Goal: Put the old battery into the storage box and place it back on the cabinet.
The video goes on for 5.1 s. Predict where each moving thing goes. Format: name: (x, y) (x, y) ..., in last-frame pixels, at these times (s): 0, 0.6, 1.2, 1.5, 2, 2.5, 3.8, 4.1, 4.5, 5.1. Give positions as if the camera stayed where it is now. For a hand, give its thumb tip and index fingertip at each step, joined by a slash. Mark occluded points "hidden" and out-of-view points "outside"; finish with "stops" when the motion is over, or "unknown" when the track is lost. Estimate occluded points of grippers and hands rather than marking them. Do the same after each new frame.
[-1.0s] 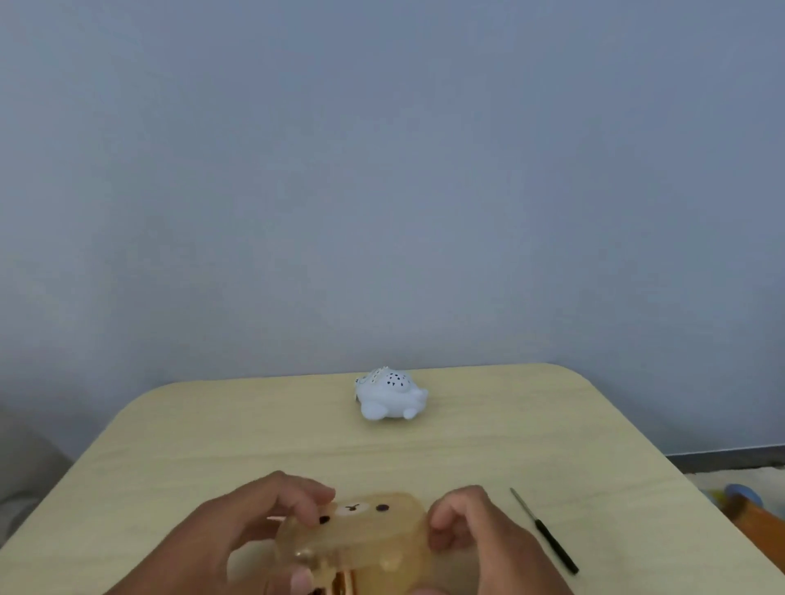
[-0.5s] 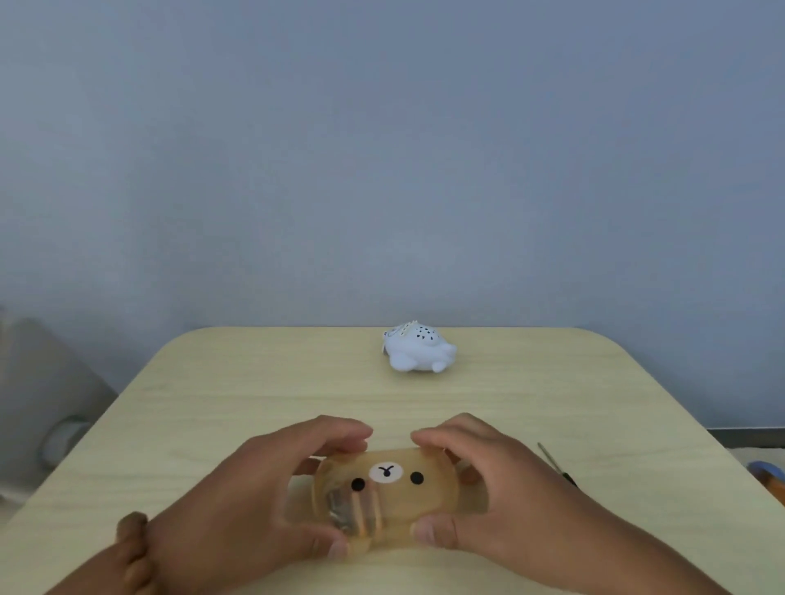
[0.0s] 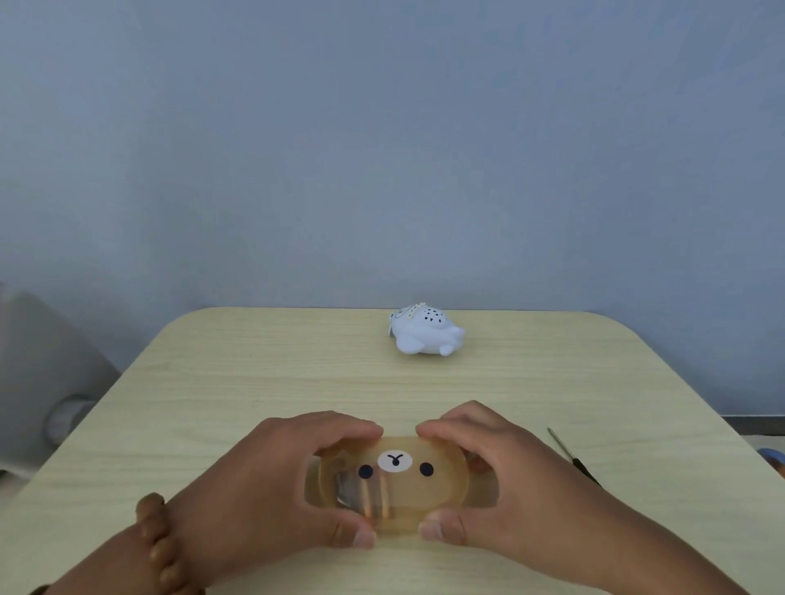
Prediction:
translucent yellow bear-face storage box: (394, 485) (389, 485) (341, 408) (211, 105) hidden hidden hidden hidden hidden hidden
small black-handled screwdriver: (579, 466) (579, 466) (481, 391) (396, 149) hidden hidden hidden hidden hidden hidden
left hand: (382, 542)/(392, 425) (374, 510)/(372, 460) (304, 463)/(329, 369) (139, 176)/(187, 68) unknown
right hand: (415, 524)/(409, 418) (568, 504)/(582, 511) (485, 410)/(495, 419) (410, 180)/(389, 172) unknown

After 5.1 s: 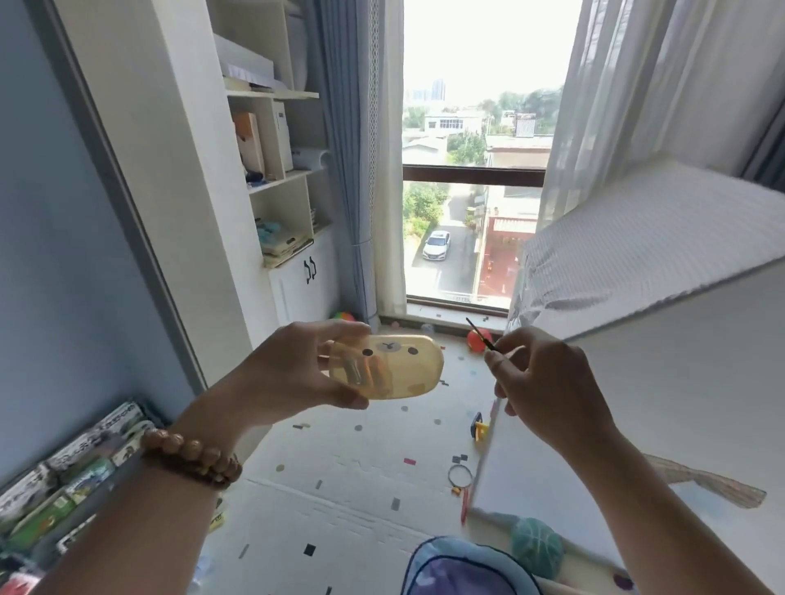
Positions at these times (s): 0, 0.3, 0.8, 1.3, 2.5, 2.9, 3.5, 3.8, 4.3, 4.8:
translucent yellow bear-face storage box: (386, 366) (350, 274) (331, 206) (358, 181) (318, 161) (303, 163) (297, 168) stops
small black-handled screwdriver: (489, 343) (425, 267) (386, 208) (398, 183) (339, 163) (313, 163) (303, 170) stops
left hand: (364, 415)/(373, 330) (335, 301)/(340, 250) (319, 221)/(328, 192) (352, 191)/(355, 173) (321, 169)/(314, 156) (307, 170)/(296, 157) (298, 172)/(286, 161) (298, 176)/(285, 164) (295, 180)/(280, 168) (294, 178)/(278, 163)
right hand: (487, 351)/(492, 354) (422, 273)/(427, 272) (384, 212)/(387, 213) (397, 187)/(398, 188) (340, 164)/(340, 166) (313, 163)/(316, 166) (303, 168)/(304, 172) stops

